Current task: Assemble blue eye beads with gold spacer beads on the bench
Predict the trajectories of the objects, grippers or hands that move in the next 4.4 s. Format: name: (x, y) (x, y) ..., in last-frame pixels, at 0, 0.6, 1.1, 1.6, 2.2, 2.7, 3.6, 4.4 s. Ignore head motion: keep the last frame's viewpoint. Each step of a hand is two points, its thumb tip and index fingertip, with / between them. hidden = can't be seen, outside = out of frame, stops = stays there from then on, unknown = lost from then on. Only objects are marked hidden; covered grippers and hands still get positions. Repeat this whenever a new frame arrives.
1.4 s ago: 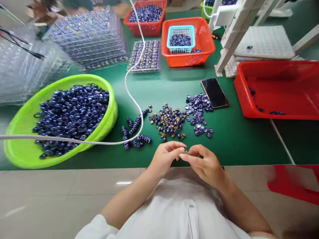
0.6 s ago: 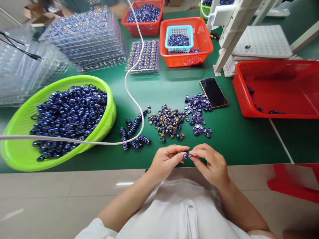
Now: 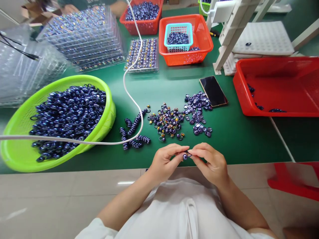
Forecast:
blue round bead cap: hidden hidden hidden (208, 132) (197, 147) (191, 146) (186, 148) (189, 151)
right hand: (193, 155)/(189, 154) (192, 152)/(189, 152) (192, 152)/(189, 154) (212, 135)/(209, 132) (201, 149)/(199, 149) (191, 147)/(192, 142) (189, 152)/(186, 148) (190, 153)/(190, 152)

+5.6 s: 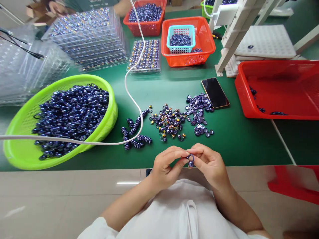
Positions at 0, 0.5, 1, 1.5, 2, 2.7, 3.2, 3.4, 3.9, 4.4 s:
blue and gold eye bead assembly: (191, 163) (190, 157) (189, 160) (190, 154) (186, 160) (186, 159) (179, 158) (161, 158) hidden hidden
blue and gold eye bead assembly: hidden hidden hidden hidden hidden hidden hidden (183, 136) (181, 139) (185, 147)
left hand: (186, 161)/(193, 157) (186, 156)/(190, 153) (188, 154)/(181, 152) (189, 157)/(189, 159) (188, 154)/(185, 158) (193, 165)/(194, 155) (186, 167)/(186, 152) (167, 164)/(168, 152) (89, 123)/(76, 111) (184, 154)/(184, 144)
right hand: (191, 158)/(189, 153) (191, 155)/(188, 151) (193, 157)/(185, 153) (192, 156)/(187, 151) (189, 157)/(186, 151) (187, 163)/(185, 163) (182, 161)/(178, 162) (180, 160)/(173, 153) (181, 140)/(181, 138) (189, 148)/(185, 146)

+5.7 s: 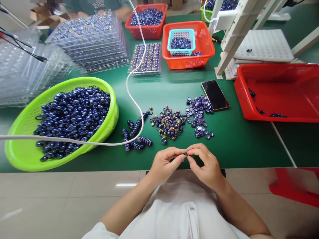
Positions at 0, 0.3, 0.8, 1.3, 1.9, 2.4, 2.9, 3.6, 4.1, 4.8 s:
blue bead ring: hidden hidden hidden hidden hidden (181, 153) (181, 145) (184, 147) (182, 151) (184, 157)
left hand: (184, 156)/(188, 153) (183, 158)/(190, 153) (151, 144)/(150, 140) (150, 140)/(150, 139) (152, 143)/(154, 140) (176, 152)/(183, 150) (181, 145)/(183, 139) (184, 149)/(183, 146) (184, 155)/(184, 147) (185, 161)/(192, 153)
right hand: (191, 158)/(188, 155) (189, 157)/(187, 156) (192, 156)/(190, 156) (193, 157)/(191, 158) (193, 157)/(192, 158) (189, 160)/(187, 161) (189, 162)/(186, 163) (190, 159)/(189, 157) (191, 160)/(189, 159) (189, 156)/(189, 160)

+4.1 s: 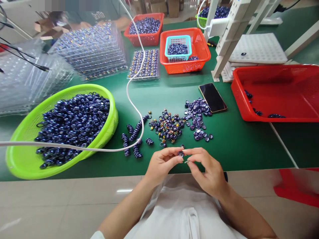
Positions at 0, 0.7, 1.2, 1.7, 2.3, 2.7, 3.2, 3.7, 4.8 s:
blue and gold eye bead assembly: (186, 161) (185, 161) (185, 161) (184, 163) (185, 154) (184, 158) (187, 156) (188, 158) (195, 158)
blue bead ring: (181, 154) (184, 161) (184, 161) (184, 157) (184, 153) (184, 154) hidden hidden (188, 150)
left hand: (184, 158)/(183, 150) (185, 165)/(191, 156) (186, 166)/(191, 159) (186, 166)/(193, 160) (185, 154)/(185, 149) (186, 154)/(185, 152) (189, 155)/(189, 152) (189, 158)/(191, 156) (188, 152)/(188, 148)
right hand: (191, 163)/(188, 163) (189, 159)/(189, 164) (188, 160)/(189, 164) (186, 160)/(189, 164) (187, 154)/(188, 154) (191, 161)/(191, 153) (191, 158)/(189, 158) (190, 156)/(191, 158) (196, 160)/(194, 157)

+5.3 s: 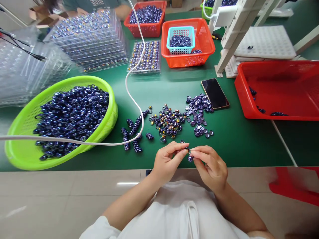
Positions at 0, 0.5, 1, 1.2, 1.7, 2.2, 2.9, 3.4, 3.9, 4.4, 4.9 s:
blue and gold eye bead assembly: (190, 157) (189, 156) (190, 156) (190, 157) (191, 157) (187, 151) (185, 152) (192, 152) (188, 158) (190, 154) (188, 157)
blue round bead cap: hidden hidden hidden hidden hidden (206, 136) (189, 149) (190, 147) (188, 153) (190, 149) (192, 152)
left hand: (187, 151)/(190, 147) (187, 154)/(194, 148) (187, 154)/(193, 150) (187, 156)/(194, 150) (189, 156)/(194, 154) (185, 150)/(188, 146) (186, 150)/(188, 145) (187, 155)/(191, 146) (184, 155)/(190, 152) (185, 153)/(191, 147) (189, 151)/(188, 152)
right hand: (195, 158)/(192, 155) (195, 156)/(190, 153) (193, 153)/(191, 149) (193, 154)/(191, 154) (194, 154)/(192, 155) (208, 137)/(205, 134) (190, 151)/(191, 150) (191, 150)/(191, 147) (189, 153)/(187, 150) (192, 151)/(190, 148) (192, 154)/(190, 147)

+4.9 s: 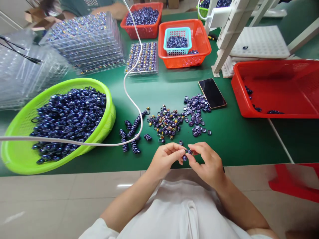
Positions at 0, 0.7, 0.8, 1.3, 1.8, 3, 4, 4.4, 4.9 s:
blue and gold eye bead assembly: (185, 157) (186, 158) (185, 158) (175, 159) hidden hidden hidden hidden hidden
blue bead ring: (181, 143) (181, 143) (181, 143) (181, 143) (181, 143) (184, 148) (189, 154) (206, 155) (224, 154)
left hand: (186, 151)/(186, 152) (194, 167)/(194, 154) (193, 167)/(193, 155) (183, 169)/(181, 150) unknown
right hand: (190, 154)/(188, 147) (187, 161)/(184, 161) (187, 162)/(184, 161) (177, 163)/(170, 159) (193, 145)/(188, 139) (186, 152)/(181, 142) (190, 158)/(187, 153) (206, 158)/(207, 157) (221, 154)/(227, 160)

